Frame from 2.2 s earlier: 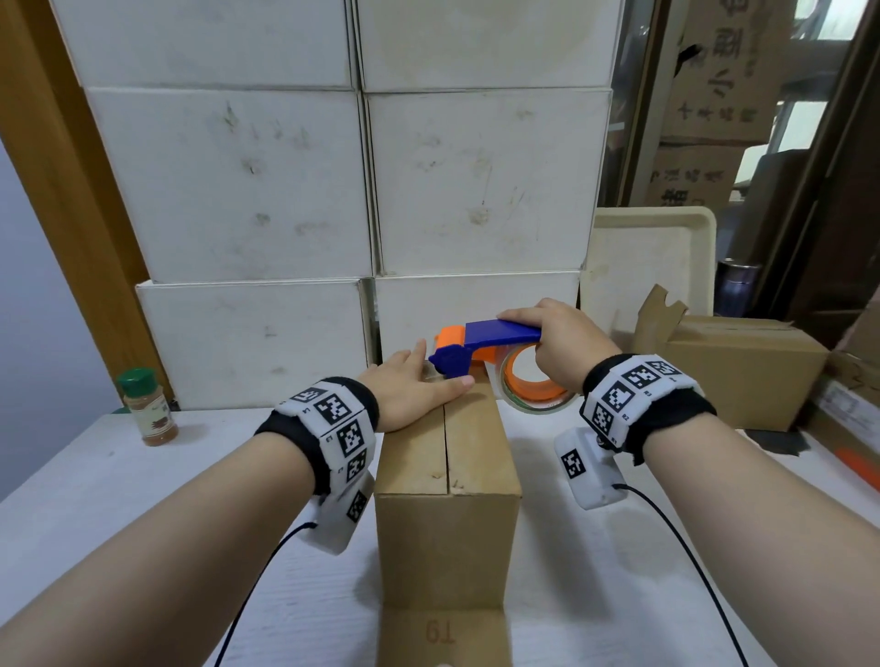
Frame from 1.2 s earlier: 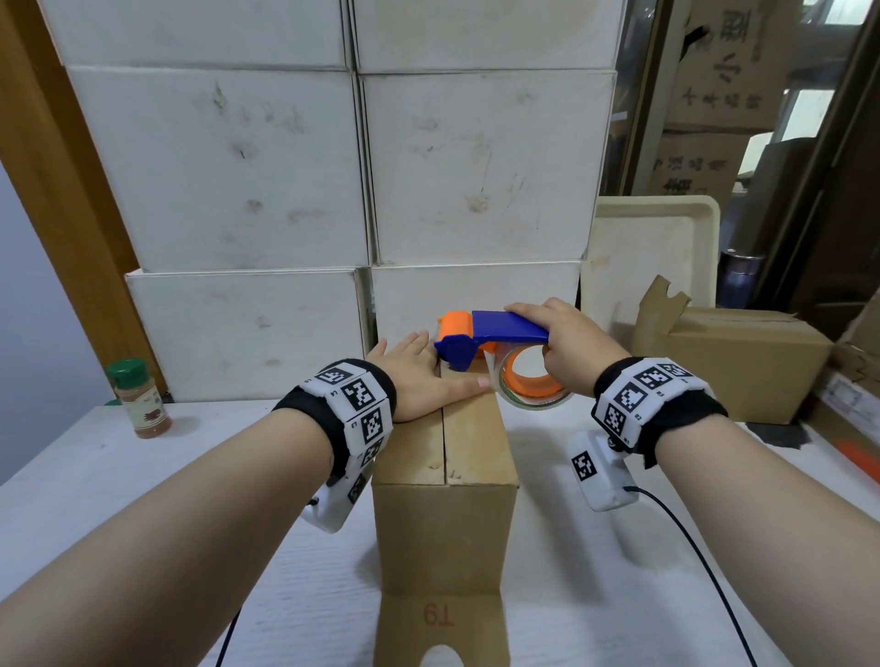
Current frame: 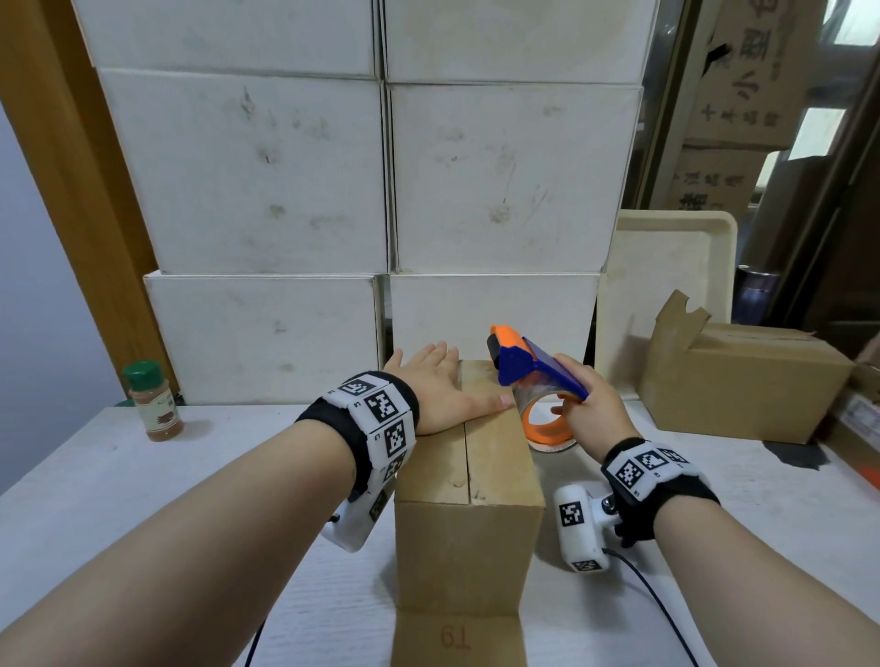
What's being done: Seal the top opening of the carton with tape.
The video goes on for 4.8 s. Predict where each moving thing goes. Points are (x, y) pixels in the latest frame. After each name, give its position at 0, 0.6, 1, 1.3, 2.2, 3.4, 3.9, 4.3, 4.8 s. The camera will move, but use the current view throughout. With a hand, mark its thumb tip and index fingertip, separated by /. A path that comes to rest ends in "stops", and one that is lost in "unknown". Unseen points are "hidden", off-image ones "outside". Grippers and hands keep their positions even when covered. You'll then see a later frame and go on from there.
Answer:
blue and orange tape dispenser: (536, 384) (509, 387) (529, 377) (557, 384) (545, 390) (561, 358) (570, 381) (549, 368) (548, 327)
brown carton marked T9: (465, 502) (465, 502) (465, 502) (465, 502) (465, 502) (465, 502) (465, 502) (465, 502) (474, 475)
left hand: (508, 397)/(455, 349) (493, 400)/(443, 354) (498, 404)/(451, 346) (502, 405)/(472, 352) (495, 403)/(468, 357) (510, 404)/(482, 358) (467, 373)/(469, 337) (489, 389)/(475, 366) (486, 430)/(468, 381)
right hand: (571, 409)/(548, 359) (520, 411)/(514, 370) (559, 380)/(516, 328) (584, 384)/(542, 335) (565, 382)/(523, 346) (495, 375)/(496, 351) (507, 398)/(502, 380) (570, 355)/(551, 334) (569, 320)/(542, 296)

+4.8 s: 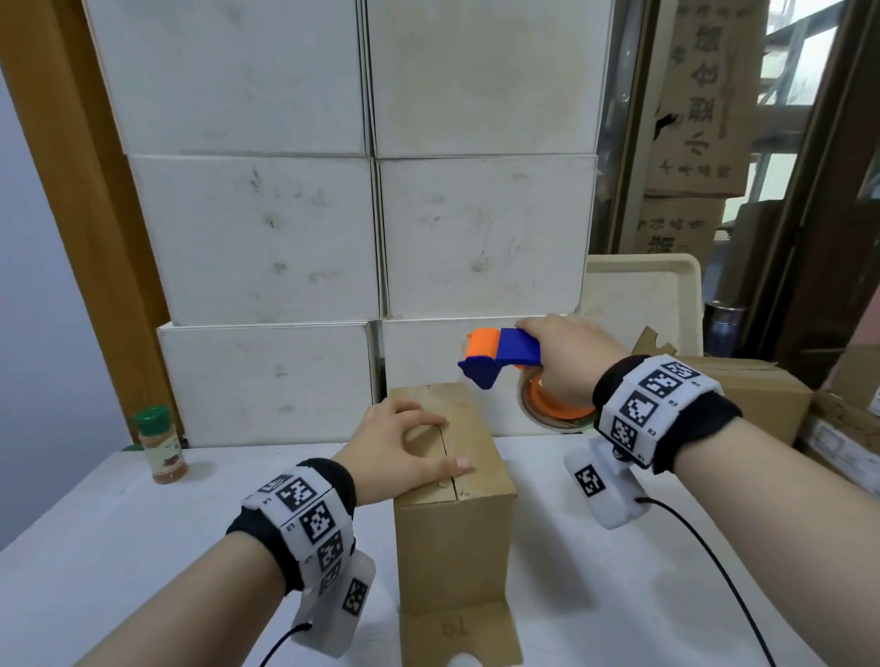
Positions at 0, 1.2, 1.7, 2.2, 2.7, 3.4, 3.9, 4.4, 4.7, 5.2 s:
blue and orange tape dispenser: (524, 366) (471, 388) (467, 395) (459, 394) (465, 408) (461, 422) (450, 423) (443, 432) (451, 439) (439, 448)
left hand: (468, 463)/(452, 418) (384, 364)/(435, 394) (395, 387)/(419, 403) (370, 415)/(393, 421) (385, 425)/(390, 452) (388, 459)/(403, 477) (394, 465)/(406, 478) (381, 477)/(392, 472) (401, 480)/(405, 500) (399, 517)/(398, 554)
right hand: (541, 359)/(517, 338) (491, 375)/(437, 352) (480, 384)/(433, 361) (474, 382)/(427, 363) (484, 390)/(429, 374) (478, 400)/(438, 398) (471, 397)/(430, 387) (466, 401)/(428, 388) (473, 410)/(436, 399) (462, 420)/(432, 415)

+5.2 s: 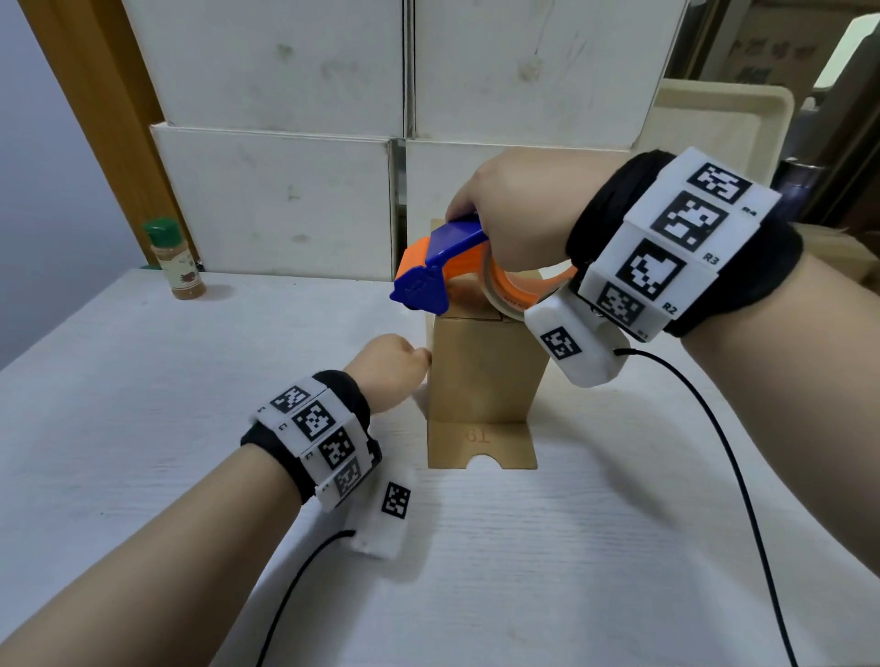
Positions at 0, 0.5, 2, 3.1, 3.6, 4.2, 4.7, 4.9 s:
blue and orange tape dispenser: (467, 264) (466, 263) (493, 234) (555, 252) (564, 280) (568, 302) (559, 315) (561, 317)
left hand: (418, 338)/(417, 367) (423, 320)/(446, 333) (492, 308)/(481, 252) (451, 286)/(432, 244) (461, 290)/(439, 244) (460, 291)/(438, 244) (441, 241)/(442, 258) (464, 243)/(461, 240)
right hand: (497, 232)/(462, 231) (490, 235)/(455, 227) (531, 206)/(456, 188) (577, 225)/(506, 202) (604, 270)/(533, 225) (611, 300)/(551, 248) (591, 327)/(548, 266) (589, 330)/(550, 267)

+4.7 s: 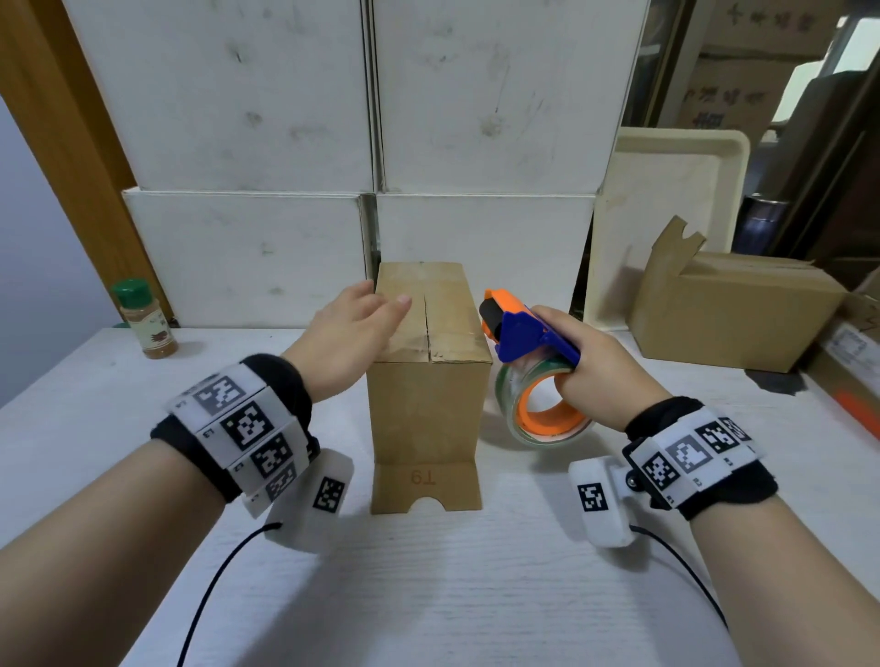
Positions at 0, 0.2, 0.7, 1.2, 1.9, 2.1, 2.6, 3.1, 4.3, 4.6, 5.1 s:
blue and orange tape dispenser: (533, 363) (536, 365) (534, 366) (541, 374) (515, 381) (505, 413) (519, 386) (574, 339) (521, 250) (473, 240) (467, 243)
brown carton marked T9: (426, 374) (426, 374) (426, 374) (426, 374) (426, 374) (426, 374) (388, 375) (392, 376) (433, 359) (445, 365) (446, 368)
left hand: (406, 297)/(412, 311) (431, 297)/(430, 292) (460, 317)/(443, 293) (469, 319)/(436, 290) (454, 322)/(417, 294) (460, 322)/(421, 293) (451, 359)/(416, 305) (446, 351)/(419, 294) (440, 312)/(409, 298) (418, 309)/(440, 303) (420, 302)/(438, 303)
right hand: (566, 374)/(519, 314) (565, 377)/(521, 315) (565, 380)/(523, 317) (567, 388)/(527, 325) (534, 378)/(495, 317) (512, 395)/(478, 357) (535, 366)/(499, 333) (601, 320)/(554, 279) (560, 239)/(507, 201) (508, 216)/(451, 188) (504, 226)/(445, 197)

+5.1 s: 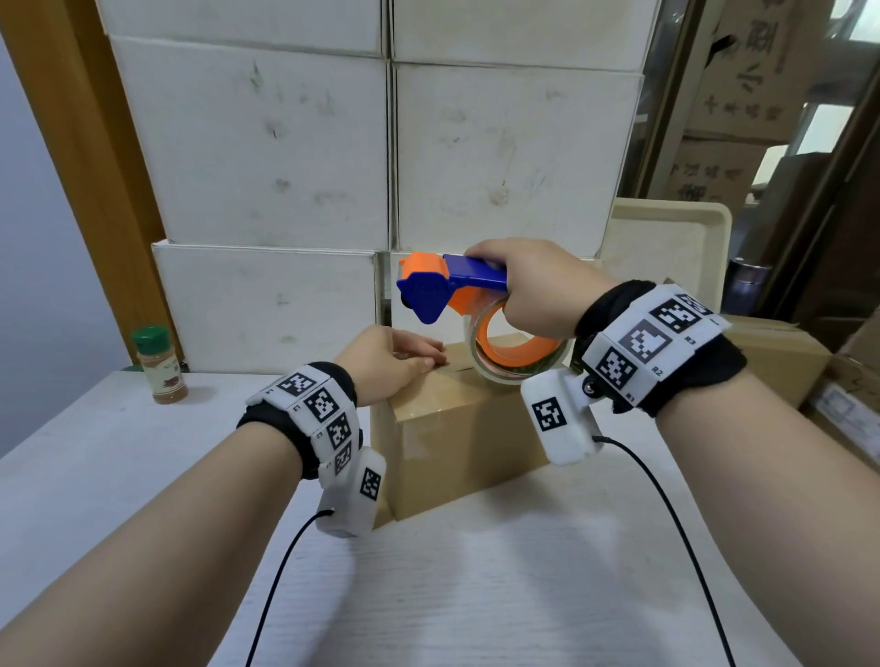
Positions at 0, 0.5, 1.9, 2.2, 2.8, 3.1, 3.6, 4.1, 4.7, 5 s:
blue and orange tape dispenser: (480, 307) (469, 306) (502, 290) (498, 289) (496, 292) (476, 290) (509, 309) (502, 316) (491, 324) (486, 326)
left hand: (432, 358)/(448, 358) (416, 344)/(441, 337) (483, 368)/(457, 315) (472, 359)/(452, 311) (425, 307)/(431, 313) (374, 244)/(384, 252) (380, 268)/(390, 268) (376, 259)/(391, 261) (357, 339)/(363, 339) (355, 356)/(362, 356)
right hand: (515, 293)/(461, 264) (502, 301)/(454, 263) (523, 306)/(502, 263) (518, 306)/(500, 263) (515, 307)/(494, 264) (509, 293)/(464, 250) (544, 298)/(493, 261) (538, 300)/(485, 279) (517, 300)/(458, 282) (512, 302)/(453, 287)

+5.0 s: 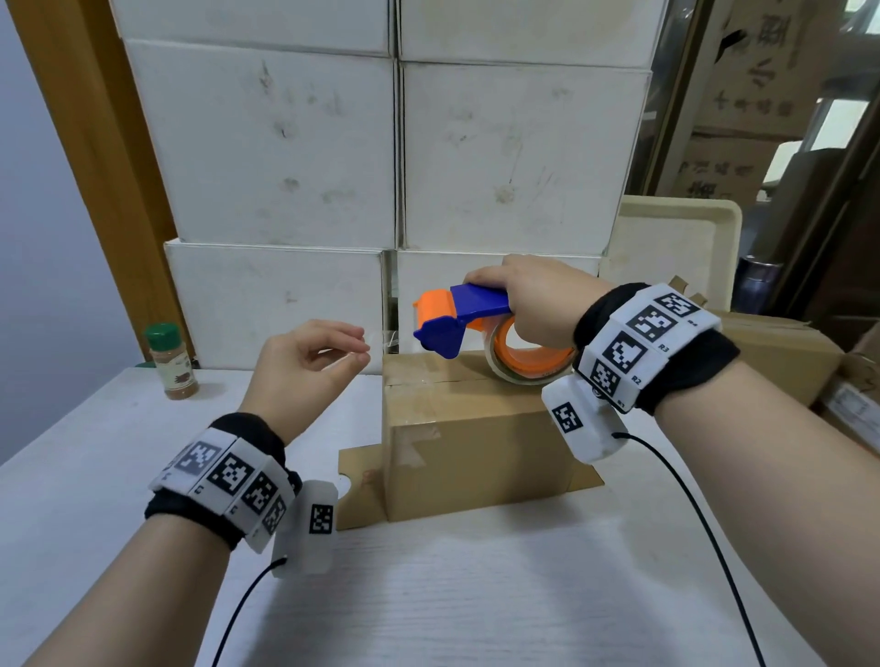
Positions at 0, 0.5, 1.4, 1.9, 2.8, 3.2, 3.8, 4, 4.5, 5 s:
blue and orange tape dispenser: (492, 323) (485, 327) (489, 324) (494, 311) (485, 326) (483, 329) (478, 337) (477, 337) (483, 330) (481, 328)
left hand: (362, 353)/(369, 352) (366, 389)/(368, 393) (397, 402)/(371, 392) (398, 391)/(363, 362) (403, 385)/(373, 343) (350, 347)/(368, 362) (362, 385)/(368, 378) (365, 397)/(370, 389) (374, 400)/(378, 390) (384, 408)/(389, 398)
right hand: (518, 299)/(459, 284) (511, 298)/(450, 288) (516, 297)/(457, 287) (531, 285)/(466, 264) (518, 300)/(458, 290) (513, 304)/(459, 300) (506, 310)/(448, 303) (503, 310)/(448, 303) (511, 302)/(461, 299) (512, 303)/(459, 299)

